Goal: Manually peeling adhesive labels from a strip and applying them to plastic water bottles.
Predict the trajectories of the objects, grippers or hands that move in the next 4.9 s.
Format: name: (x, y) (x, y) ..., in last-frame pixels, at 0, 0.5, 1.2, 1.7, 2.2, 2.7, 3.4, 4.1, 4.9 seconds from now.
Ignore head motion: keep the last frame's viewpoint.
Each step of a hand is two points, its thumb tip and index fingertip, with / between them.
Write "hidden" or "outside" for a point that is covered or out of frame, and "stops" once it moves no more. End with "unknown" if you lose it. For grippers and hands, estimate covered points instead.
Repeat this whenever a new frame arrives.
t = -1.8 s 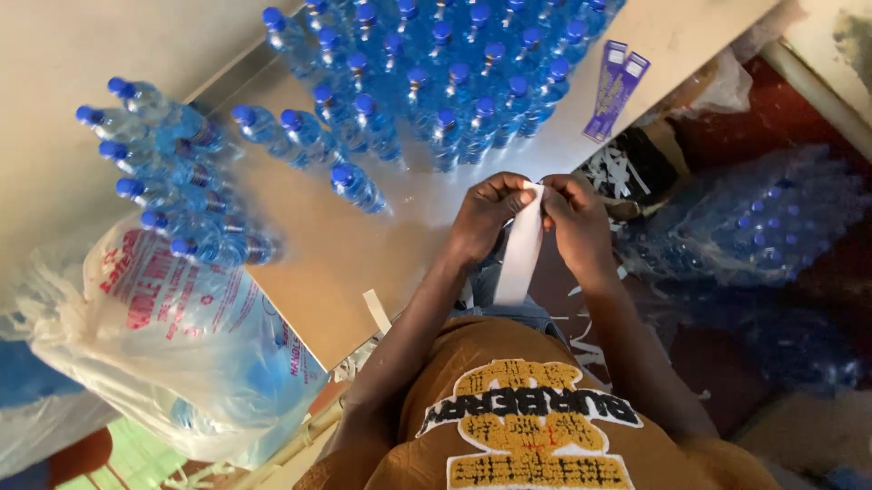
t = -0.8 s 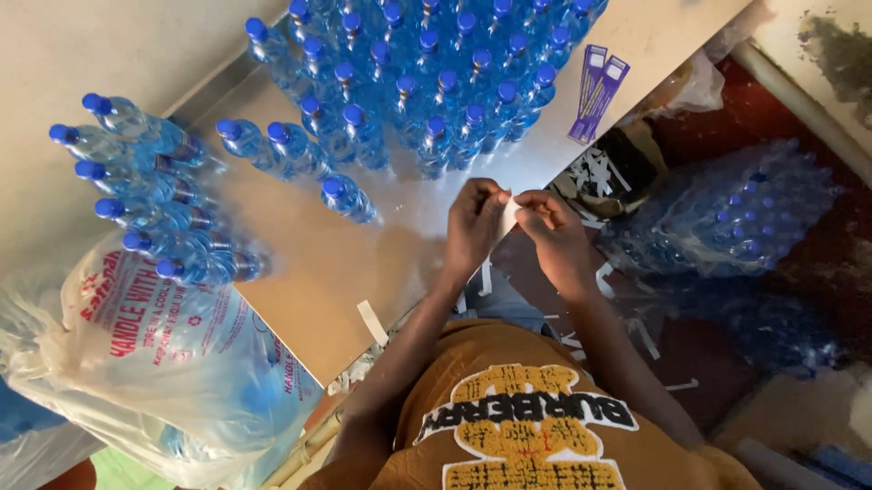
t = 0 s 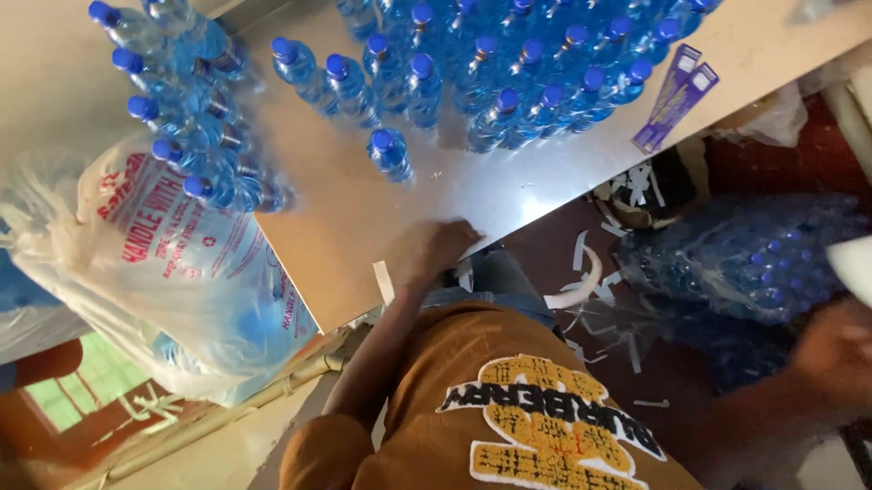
blue-capped water bottle: (390, 154) (408, 172) (401, 193) (401, 193) (401, 193) (401, 193) (401, 193) (370, 197) (345, 165)
purple label with white back: (853, 265) (516, 216) (406, 214) (405, 218) (404, 223) (401, 226) (395, 223) (381, 225) (344, 214)
left hand: (479, 227)/(475, 228) (428, 180)/(408, 172) (384, 212)/(380, 215) (390, 210)/(388, 225) (381, 214)/(381, 221) (380, 217)/(381, 224) (376, 220)/(380, 232) (370, 231)/(378, 234) (324, 208)/(317, 206)
right hand: (807, 305)/(778, 288) (541, 232)/(558, 216) (433, 208)/(441, 185) (439, 203)/(448, 198) (439, 202)/(444, 207) (436, 201)/(441, 209) (413, 196)/(423, 203) (392, 194)/(384, 195) (342, 169)/(334, 160)

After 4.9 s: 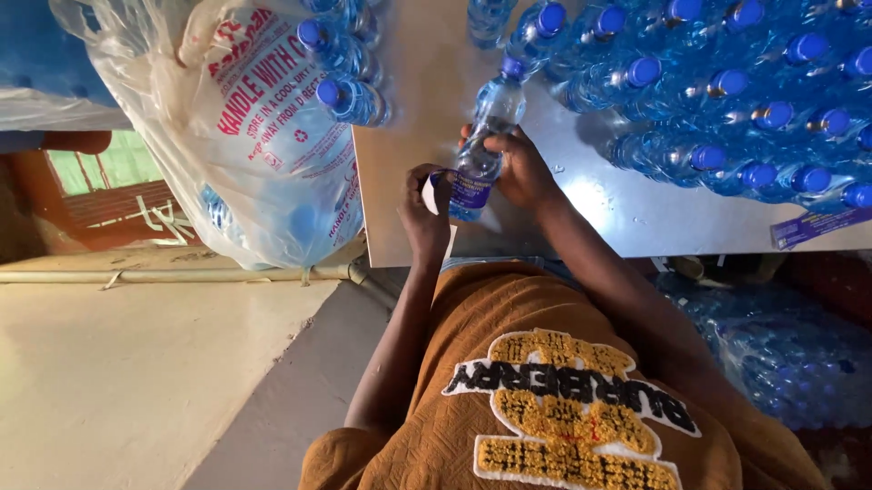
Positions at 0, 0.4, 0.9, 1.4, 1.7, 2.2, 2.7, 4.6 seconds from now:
blue-capped water bottle: (488, 136) (521, 126) (610, 172) (608, 172) (594, 158) (443, 77) outside outside
purple label with white back: (463, 189) (456, 173) (547, 239) (549, 241) (538, 220) hidden hidden hidden
purple label with white back: hidden hidden hidden hidden hidden hidden (856, 217) (826, 255)
left hand: (448, 176)/(440, 169) (497, 207)/(448, 163) (562, 239)/(531, 199) (561, 234)/(543, 214) (522, 196)/(527, 181) (475, 91)/(421, 69) outside (310, 14)/outside
right hand: (483, 139)/(478, 122) (557, 121)/(510, 90) (705, 148)/(600, 132) (704, 128)/(616, 128) (695, 134)/(603, 115) (550, 172)/(570, 130) (623, 245)/(630, 235) (773, 280)/(781, 290)

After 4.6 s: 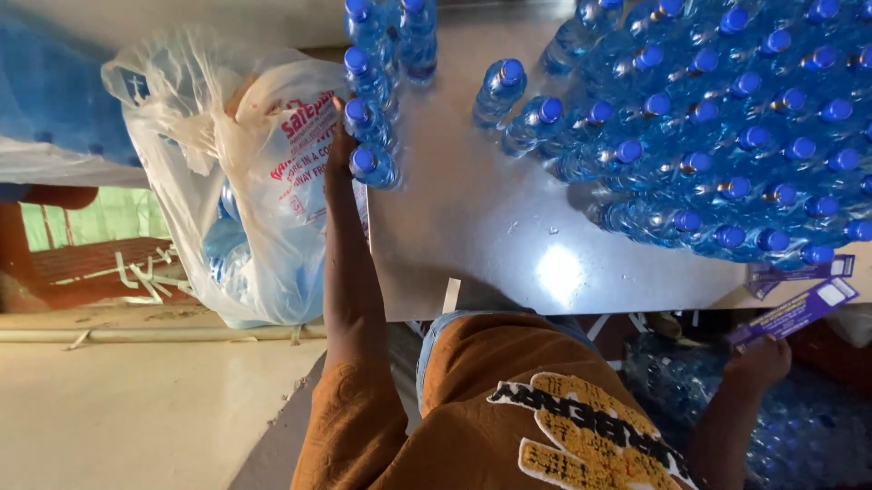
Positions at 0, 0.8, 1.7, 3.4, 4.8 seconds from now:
purple label with white back: (793, 314) outside (766, 338) outside (555, 236)
white backing paper strip: hidden hidden (693, 288) (621, 213) (621, 213)
left hand: (341, 100)/(364, 79) (316, 99)/(325, 77) (675, 283)/(671, 281) (582, 249)/(568, 211) (522, 247)/(512, 256)
right hand: (750, 341)/(759, 350) outside (690, 277)/(685, 267) outside (553, 258)/(565, 253)

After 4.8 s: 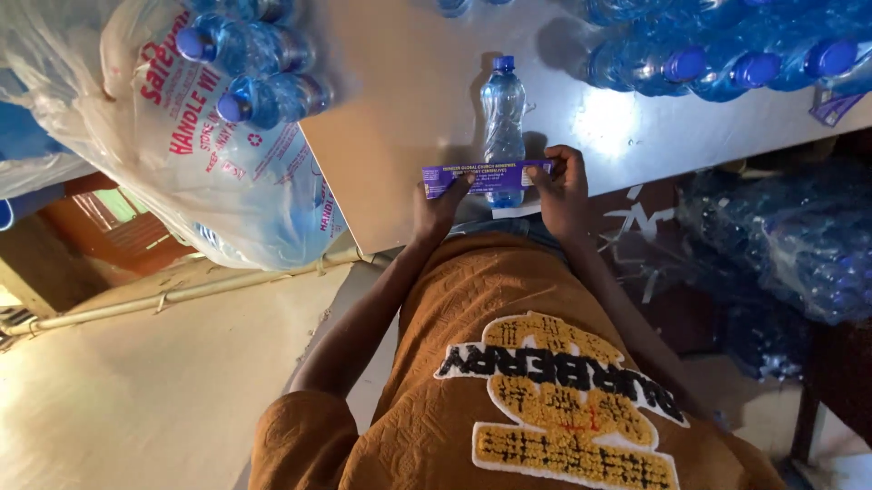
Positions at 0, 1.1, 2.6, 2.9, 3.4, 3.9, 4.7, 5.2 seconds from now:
blue-capped water bottle: (504, 131) (504, 131) (441, 121) (447, 126) (440, 117) (481, 161) (495, 144) (359, 66)
purple label with white back: (490, 177) (486, 180) (448, 163) (445, 162) (437, 159) (480, 194) (488, 195) hidden
left hand: (483, 171)/(472, 184) (473, 174)/(465, 170) (439, 165)/(440, 162) (432, 154)/(416, 151) (466, 163)/(420, 140) (488, 196)/(460, 164) (437, 162)/(443, 141) (408, 53)/(345, 36)
right hand: (530, 167)/(546, 154) (532, 165)/(544, 151) (469, 129)/(464, 140) (455, 105)/(459, 111) (512, 49)/(461, 64) (595, 38)/(502, 83) (592, 56)/(499, 77) (432, 146)/(432, 74)

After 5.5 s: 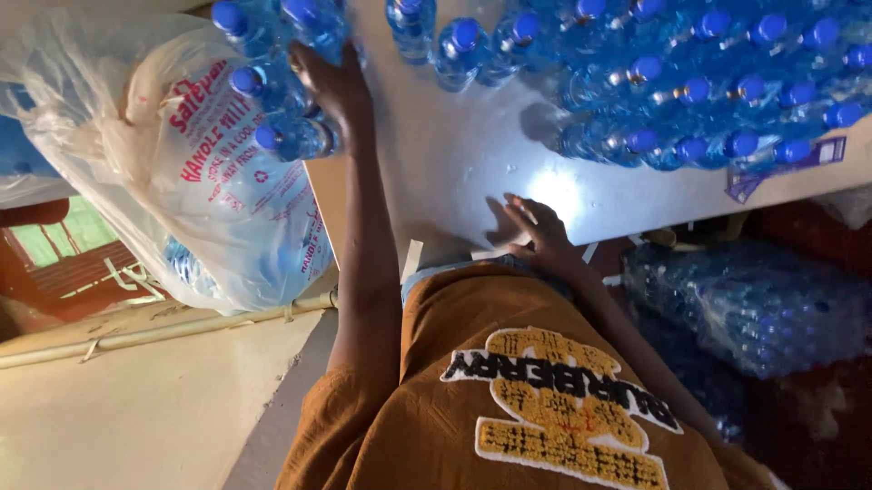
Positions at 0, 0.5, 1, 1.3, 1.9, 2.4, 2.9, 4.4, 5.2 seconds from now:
blue-capped water bottle: (411, 27) (381, 17) (396, 98) (443, 154) (481, 197) stops
purple label with white back: hidden (777, 155) (769, 149) (800, 144) (801, 181) (675, 245) (652, 288) (630, 265) outside
white backing paper strip: (493, 252) (595, 267) hidden hidden hidden hidden hidden hidden hidden
white backing paper strip: hidden hidden hidden hidden hidden hidden hidden (616, 307) (482, 279)
left hand: (344, 40)/(285, 40) (414, 54)/(366, 17) (415, 115)/(384, 80) (450, 171)/(434, 150) (623, 239)/(612, 220) (702, 222)/(700, 215) (690, 320)/(702, 317) (646, 301)/(647, 274) (482, 224)/(471, 218)
right hand: (505, 243)/(506, 202) (588, 287)/(587, 264) (693, 158)/(728, 154) (741, 165)/(750, 171) (831, 224)/(863, 214) (642, 310)/(643, 299) (703, 289)/(682, 274) (645, 285)/(646, 264) (859, 348)/(868, 326)

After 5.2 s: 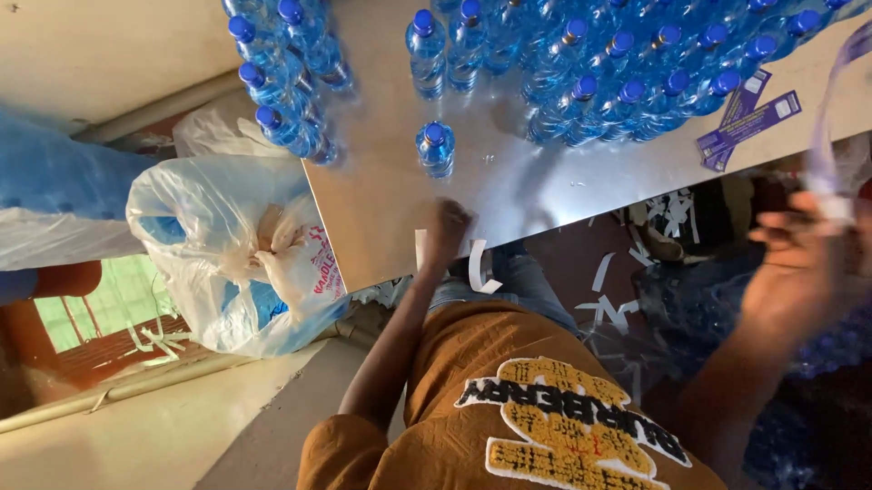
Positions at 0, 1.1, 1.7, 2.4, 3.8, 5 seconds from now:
blue-capped water bottle: (436, 150) (436, 150) (436, 150) (436, 150) (438, 177) (503, 128)
purple label with white back: (828, 129) (477, 222) (477, 218) (476, 213) (436, 230) (483, 198)
left hand: (471, 215)/(460, 210) (458, 212)/(452, 214) (463, 205)/(455, 210) (461, 195)/(452, 203) (442, 245)/(444, 237) (511, 206)/(471, 189)
right hand: (826, 218)/(830, 201) (506, 215)/(517, 209) (505, 199)/(508, 212) (507, 201)/(508, 213) (445, 231)/(447, 213) (574, 102)/(506, 111)

